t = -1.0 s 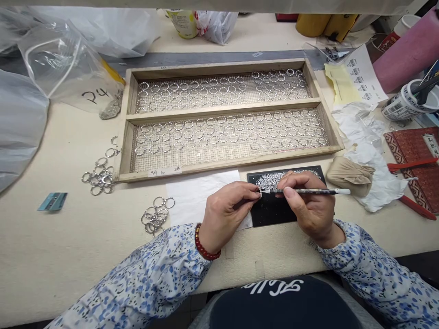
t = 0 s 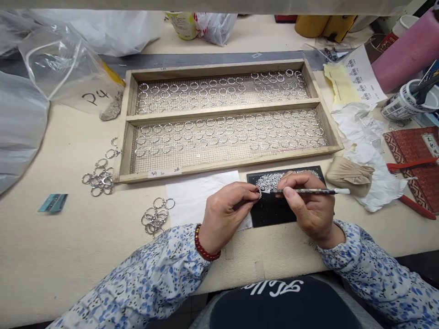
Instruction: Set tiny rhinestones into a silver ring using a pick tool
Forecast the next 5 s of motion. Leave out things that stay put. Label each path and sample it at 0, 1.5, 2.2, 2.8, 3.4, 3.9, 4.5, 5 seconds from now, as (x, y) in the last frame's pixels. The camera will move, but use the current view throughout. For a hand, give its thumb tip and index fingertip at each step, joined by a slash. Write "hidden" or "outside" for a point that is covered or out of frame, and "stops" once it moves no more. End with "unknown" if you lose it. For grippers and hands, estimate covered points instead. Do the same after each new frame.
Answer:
patterned rhinestone pick tool: (307, 191) (307, 192) (310, 191) (292, 202) (290, 195) (297, 202) (289, 218) (322, 198)
silver ring: (259, 195) (259, 194) (259, 193) (259, 193) (261, 196) (264, 199) (261, 207) (256, 196)
left hand: (256, 199)/(261, 200) (256, 198)/(260, 201) (256, 198)/(260, 199) (259, 201)/(261, 199) (259, 202)/(262, 203) (261, 204)/(262, 204) (269, 210)/(262, 203) (260, 194)/(257, 191)
right hand: (285, 190)/(283, 193) (284, 191)/(283, 192) (287, 188)/(284, 191) (270, 194)/(264, 192) (262, 194)/(260, 195) (267, 193)/(266, 195) (264, 201)/(261, 205) (290, 194)/(280, 179)

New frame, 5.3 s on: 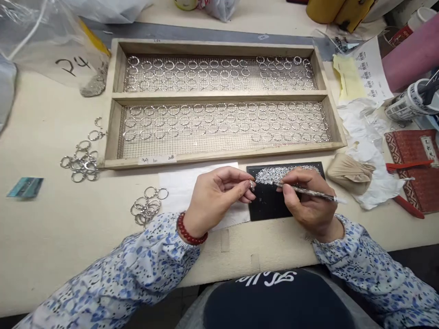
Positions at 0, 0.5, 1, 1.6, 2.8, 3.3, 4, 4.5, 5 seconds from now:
patterned rhinestone pick tool: (305, 191) (304, 196) (299, 198) (305, 196) (301, 208) (300, 208) (298, 208) (303, 204) (299, 190)
left hand: (256, 185)/(253, 182) (252, 188)/(255, 184) (255, 189)/(256, 186) (254, 189)/(255, 186) (255, 189)/(254, 188) (254, 188)/(253, 187) (254, 188)/(253, 188) (254, 188)/(253, 187) (253, 189)/(251, 191)
right hand: (285, 186)/(279, 182) (283, 192)/(283, 198) (278, 195)/(278, 201) (283, 194)/(283, 197) (277, 206)/(278, 205) (277, 207)/(277, 204) (276, 207)/(275, 204) (281, 201)/(279, 197) (281, 188)/(279, 190)

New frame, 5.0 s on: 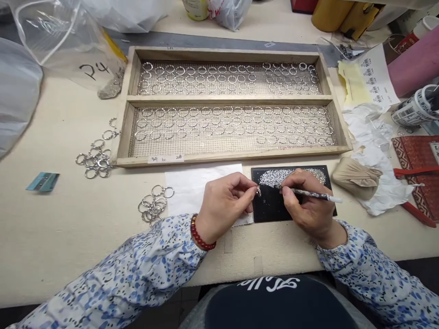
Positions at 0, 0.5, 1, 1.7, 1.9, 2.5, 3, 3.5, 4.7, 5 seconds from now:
patterned rhinestone pick tool: (304, 192) (303, 192) (309, 201) (307, 200) (308, 199) (309, 191) (309, 191) (310, 202) stops
right hand: (285, 190)/(284, 192) (283, 190)/(283, 191) (284, 199)/(285, 199) (283, 199)/(282, 201) (285, 197)/(283, 200) (289, 186)/(287, 191) (289, 189)/(287, 191) (285, 202)/(284, 201) (283, 202)/(283, 205) (283, 198)/(283, 201)

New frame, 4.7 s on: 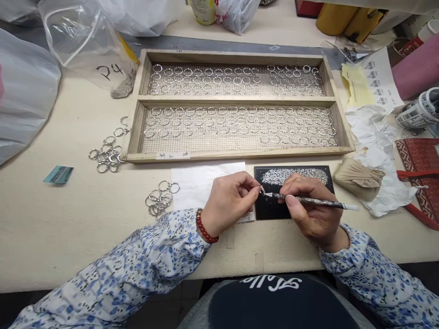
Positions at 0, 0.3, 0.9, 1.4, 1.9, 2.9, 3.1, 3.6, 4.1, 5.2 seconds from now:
patterned rhinestone pick tool: (310, 201) (310, 198) (312, 198) (311, 199) (310, 200) (311, 201) (310, 200) (310, 200) (311, 201) (320, 190)
right hand: (285, 199)/(285, 202) (285, 196)/(285, 198) (289, 196)/(287, 197) (287, 197)/(286, 198) (286, 198)/(286, 199) (286, 199)/(285, 201) (285, 199)/(285, 201) (285, 199)/(285, 201) (286, 199)/(286, 201) (294, 187)/(293, 189)

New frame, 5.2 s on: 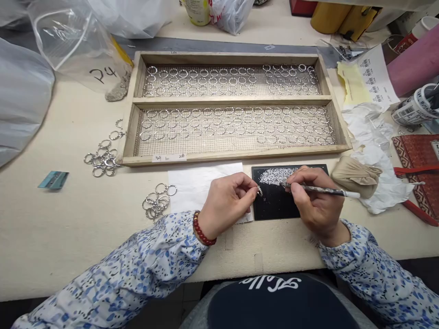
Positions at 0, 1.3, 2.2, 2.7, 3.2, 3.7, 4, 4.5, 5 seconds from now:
patterned rhinestone pick tool: (318, 189) (309, 203) stops
right hand: (291, 186)/(290, 189) (284, 203)/(282, 202) stops

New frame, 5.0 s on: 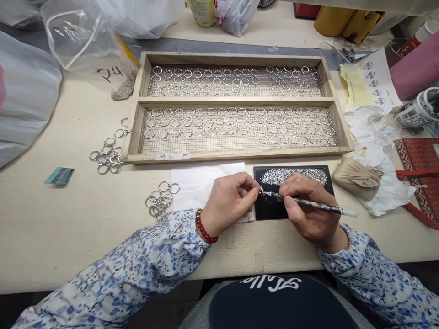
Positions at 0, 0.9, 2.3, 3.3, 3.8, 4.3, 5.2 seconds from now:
patterned rhinestone pick tool: (309, 203) (307, 189) (308, 199) stops
right hand: (284, 202)/(284, 202) (288, 186)/(286, 189) (285, 199)/(285, 201) stops

